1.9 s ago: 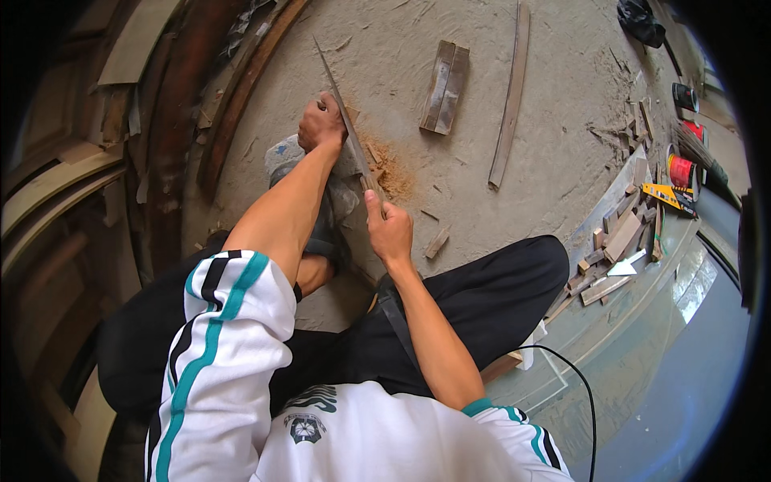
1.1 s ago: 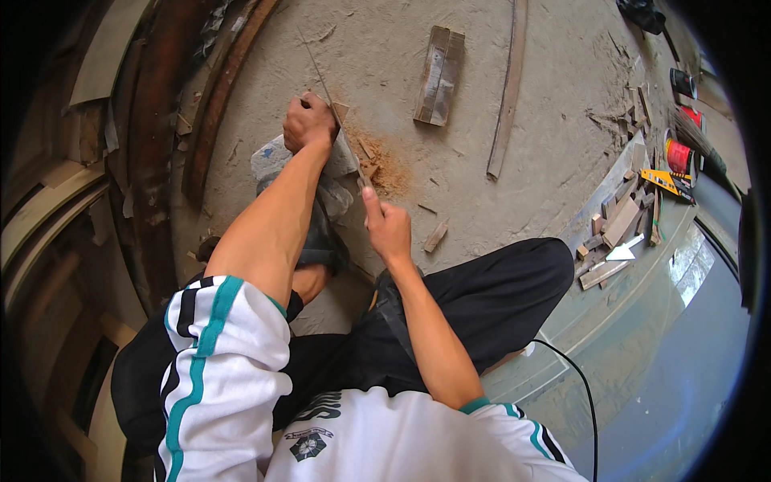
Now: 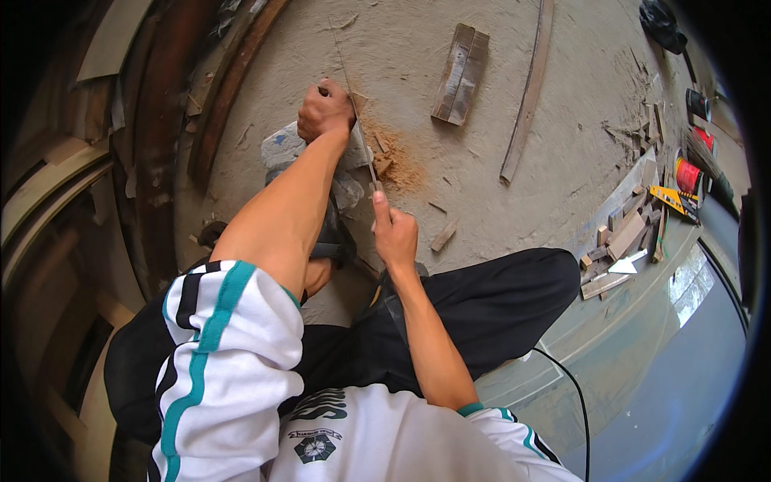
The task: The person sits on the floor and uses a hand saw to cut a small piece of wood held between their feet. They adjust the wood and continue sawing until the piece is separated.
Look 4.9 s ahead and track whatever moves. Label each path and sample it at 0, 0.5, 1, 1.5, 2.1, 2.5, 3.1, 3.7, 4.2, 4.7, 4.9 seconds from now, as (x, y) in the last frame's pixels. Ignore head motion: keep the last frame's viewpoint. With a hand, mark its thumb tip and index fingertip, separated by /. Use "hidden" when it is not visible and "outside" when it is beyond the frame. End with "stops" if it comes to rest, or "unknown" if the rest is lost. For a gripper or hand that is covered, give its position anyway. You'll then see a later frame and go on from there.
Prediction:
hand saw with wooden handle: (363, 140) (358, 127) (359, 136) (360, 140) (364, 151) (358, 122) (364, 139) (363, 123) (368, 144) (364, 126) (364, 124)
right hand: (377, 192)/(379, 227) (374, 178)/(379, 214) (374, 195)/(380, 229) (375, 196)/(379, 230) (375, 195)/(376, 230) (378, 174)/(378, 213) (381, 193)/(379, 233) (383, 183)/(381, 225) (382, 201)/(380, 239) (383, 182)/(381, 224) (382, 185)/(381, 226)

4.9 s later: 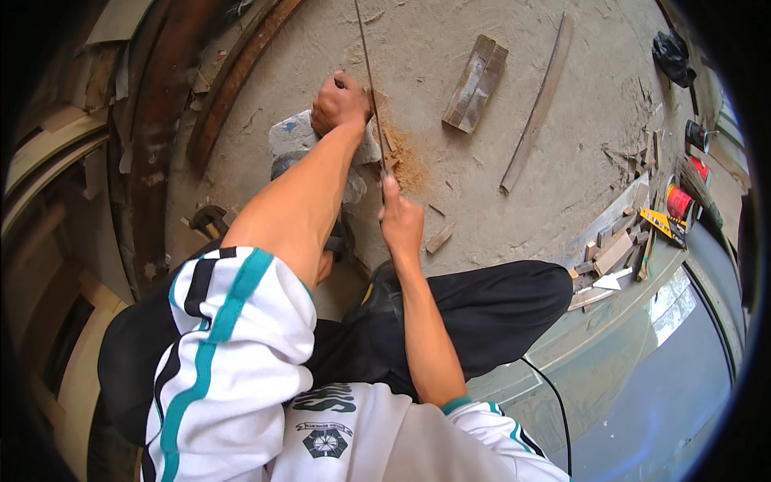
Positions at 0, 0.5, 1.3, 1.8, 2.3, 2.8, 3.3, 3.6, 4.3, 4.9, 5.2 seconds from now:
hand saw with wooden handle: (377, 120) (381, 123) (385, 144) (514, 190) (473, 185) (401, 196) (392, 194) (395, 174) (391, 165) (389, 147) (388, 150)
left hand: (341, 72)/(339, 87) (342, 71)/(341, 84) (338, 67)/(339, 80) (416, 173)/(412, 150) (398, 175)/(395, 159) (362, 82)/(356, 80) (363, 84)/(357, 79) (361, 91)/(357, 85) (364, 92)/(355, 86) (368, 93)/(359, 90) (367, 94)/(360, 90)
right hand: (390, 183)/(384, 223) (393, 178)/(386, 219) (403, 187)/(391, 227) (500, 242)/(474, 259) (462, 251)/(453, 252) (403, 265)/(407, 272) (395, 270)/(398, 283) (403, 245)/(396, 258) (403, 229)/(392, 246) (400, 216)/(392, 239) (397, 210)/(387, 231)

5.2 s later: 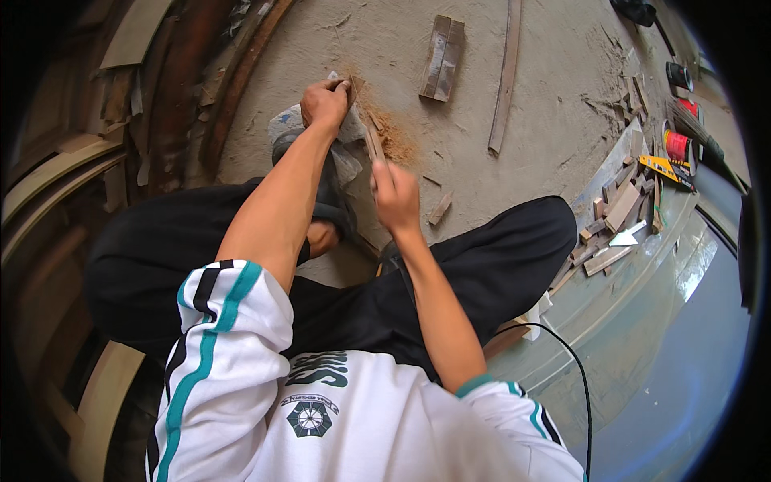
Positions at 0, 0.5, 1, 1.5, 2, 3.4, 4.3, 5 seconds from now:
hand saw with wooden handle: (365, 118) (362, 111) (369, 136) (365, 126) (367, 135) (372, 159) (373, 153) (379, 173)
left hand: (346, 84)/(341, 83) (321, 62)/(320, 75) stops
right hand: (381, 168)/(378, 192) (379, 157)/(380, 179) (389, 193)/(390, 219) (381, 192)/(389, 215) (381, 196)/(390, 217) (387, 210)/(382, 224) (389, 199)/(387, 222) (393, 219)/(392, 244)

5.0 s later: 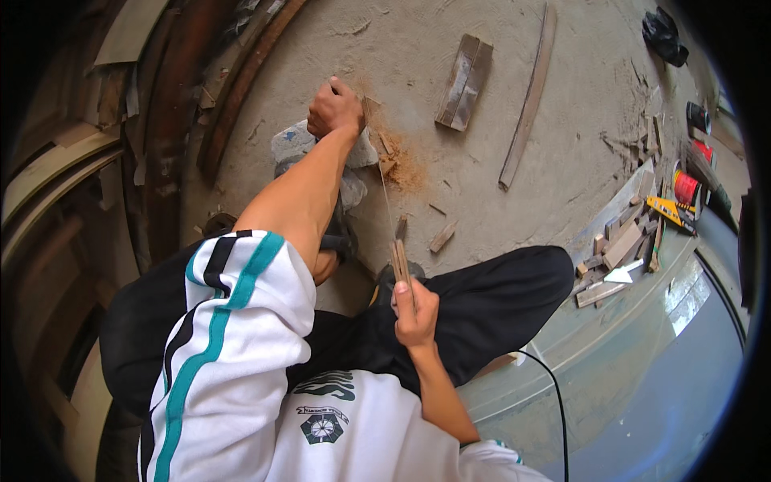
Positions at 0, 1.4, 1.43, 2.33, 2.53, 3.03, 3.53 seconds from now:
hand saw with wooden handle: (389, 211) (380, 170) (378, 148) (377, 148) (386, 208) (377, 128) (387, 214)
right hand: (399, 264)/(395, 285) (399, 258)/(392, 281) (398, 244)/(392, 268) (392, 223)/(389, 235) (397, 261)/(393, 272) (393, 214)/(391, 230) (396, 267)/(395, 276)

